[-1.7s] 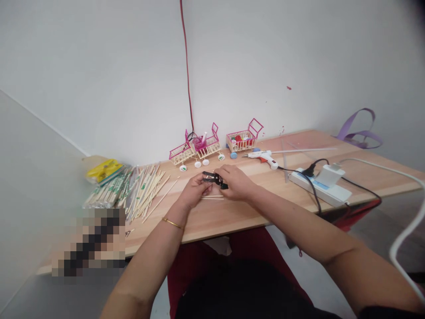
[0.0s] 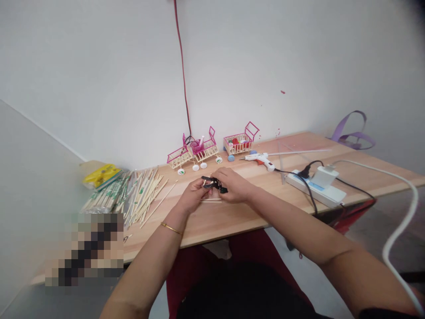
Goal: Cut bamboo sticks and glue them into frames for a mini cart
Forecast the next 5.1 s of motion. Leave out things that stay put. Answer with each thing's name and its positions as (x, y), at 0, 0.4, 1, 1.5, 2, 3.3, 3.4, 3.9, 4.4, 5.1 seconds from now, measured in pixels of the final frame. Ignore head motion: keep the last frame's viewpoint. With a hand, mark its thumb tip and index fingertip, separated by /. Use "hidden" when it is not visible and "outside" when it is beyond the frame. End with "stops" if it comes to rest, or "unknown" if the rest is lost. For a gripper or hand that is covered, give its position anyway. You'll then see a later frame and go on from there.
black-handled cutting pliers: (216, 183) (216, 183) (216, 182) (215, 181) (217, 183) (222, 169) (225, 168) (233, 173) (243, 177) (243, 177)
left hand: (212, 186)/(210, 189) (212, 186)/(210, 189) (211, 184)/(208, 186) (211, 184)/(209, 186) (212, 184)/(211, 189) (210, 181)/(210, 184) (209, 180)/(212, 183) (199, 174)/(201, 176) (213, 187)/(213, 188) (212, 192)/(209, 191)
right hand: (219, 191)/(211, 182) (219, 190)/(211, 182) (219, 189)/(213, 181) (219, 188)/(211, 179) (219, 190)/(211, 180) (223, 178)/(220, 172) (227, 175)/(225, 170) (224, 175)/(226, 167) (212, 183)/(207, 181) (208, 188)/(210, 190)

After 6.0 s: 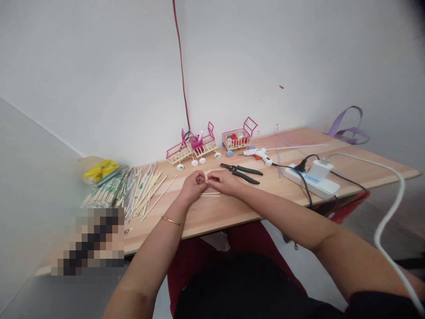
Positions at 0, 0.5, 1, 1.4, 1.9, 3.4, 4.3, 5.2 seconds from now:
short bamboo stick: hidden (187, 167) (185, 172) (184, 176) (199, 186) (197, 183) (199, 188) (199, 187)
short bamboo stick: hidden (185, 166) (189, 173) (193, 178) (197, 185) (193, 179) stops
medium-length bamboo stick: (211, 195) (203, 194) (205, 191) (205, 188) (211, 181) (208, 194) (215, 193) (215, 193)
medium-length bamboo stick: (211, 193) (203, 192) (205, 189) (205, 187) (211, 179) stops
left hand: (210, 184)/(206, 179) (190, 170)/(188, 176) (160, 166)/(162, 170) (186, 173)/(184, 176) (201, 189)/(198, 190) (199, 195)/(202, 196) (199, 189)/(201, 189) (194, 184)/(200, 178)
right hand: (207, 182)/(208, 185) (209, 193)/(208, 193) (211, 191)/(209, 192) (208, 193)/(205, 193) (217, 182)/(218, 183) (210, 194)/(210, 197) (212, 181)/(211, 184) (216, 177)/(215, 179)

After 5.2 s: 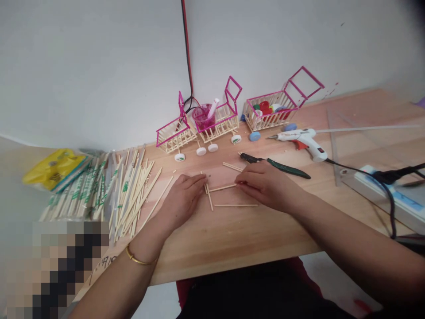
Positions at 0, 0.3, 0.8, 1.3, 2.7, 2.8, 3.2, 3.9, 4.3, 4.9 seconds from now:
short bamboo stick: (205, 188) (176, 172) (185, 187) stops
left hand: (202, 190)/(210, 180) (194, 187)/(196, 186) (214, 210)/(215, 205) (215, 209)/(217, 208) (210, 203)/(212, 198) stops
right hand: (239, 185)/(236, 185) (251, 174)/(249, 175) (243, 207)/(241, 206) (238, 204)/(238, 209) (243, 185)/(239, 186) (242, 185)/(239, 187) (241, 186)/(239, 188) (251, 173)/(245, 172) (252, 182)/(249, 185) (243, 185)/(243, 189)

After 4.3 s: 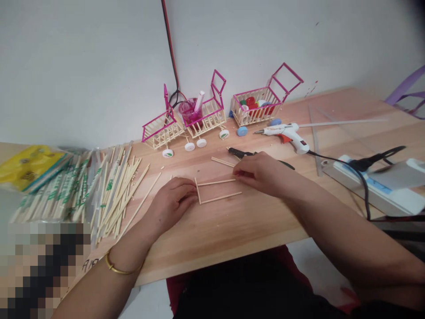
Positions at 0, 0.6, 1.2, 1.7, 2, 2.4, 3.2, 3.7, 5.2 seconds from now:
white hot glue gun: (286, 133) (286, 133) (286, 133) (286, 133) (286, 133) (286, 133) (286, 133) (284, 132) (236, 161)
short bamboo stick: (198, 191) (198, 192) (197, 189) (197, 189) (196, 187) (191, 185) (190, 181) (193, 191) (194, 189)
medium-length bamboo stick: (221, 198) (221, 198) (221, 198) (220, 197) (220, 198) (217, 192) (216, 176) stops
medium-length bamboo stick: (217, 183) (216, 182) (215, 183) (215, 183) (215, 183) (213, 184) (210, 175) stops
left hand: (196, 196)/(200, 193) (196, 196)/(200, 193) (201, 205)/(203, 202) (203, 204)/(206, 204) (202, 204)/(205, 203) (201, 203)/(201, 204) (196, 196)/(197, 198) (189, 190)/(191, 189) (196, 196)/(195, 181)
right hand: (238, 176)/(236, 179) (231, 179)/(230, 183) (230, 187)/(229, 189) (230, 190)/(228, 191) (230, 196)/(229, 196) (228, 189)/(229, 192) (242, 153)/(241, 155) (277, 137)/(293, 129) (232, 178)/(234, 163)

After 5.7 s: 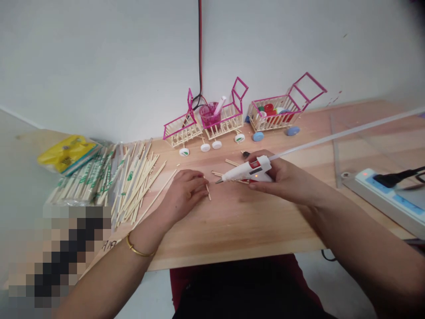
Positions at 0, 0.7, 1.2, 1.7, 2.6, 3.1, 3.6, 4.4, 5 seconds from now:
white hot glue gun: (250, 169) (246, 186) (243, 186) (243, 186) (242, 187) (242, 188) (289, 157) (284, 156) (289, 158)
right hand: (250, 184)/(246, 166) (237, 203)/(239, 187) (234, 203)/(241, 189) (234, 204)/(241, 188) (234, 204)/(241, 188) (235, 203)/(241, 188) (274, 171)/(284, 172) (279, 159)/(300, 158) (241, 179)/(240, 182)

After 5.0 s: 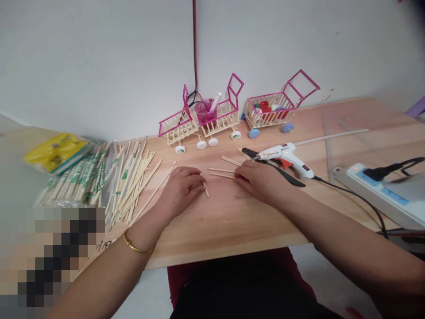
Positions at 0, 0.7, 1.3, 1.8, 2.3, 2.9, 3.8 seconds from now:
medium-length bamboo stick: (226, 176) (225, 188) stops
right hand: (237, 176)/(237, 179) (238, 187)/(231, 188) (238, 190)/(231, 192) (238, 189)/(231, 190) (237, 190)/(229, 189) (238, 189)/(229, 190) (236, 192)/(229, 190)

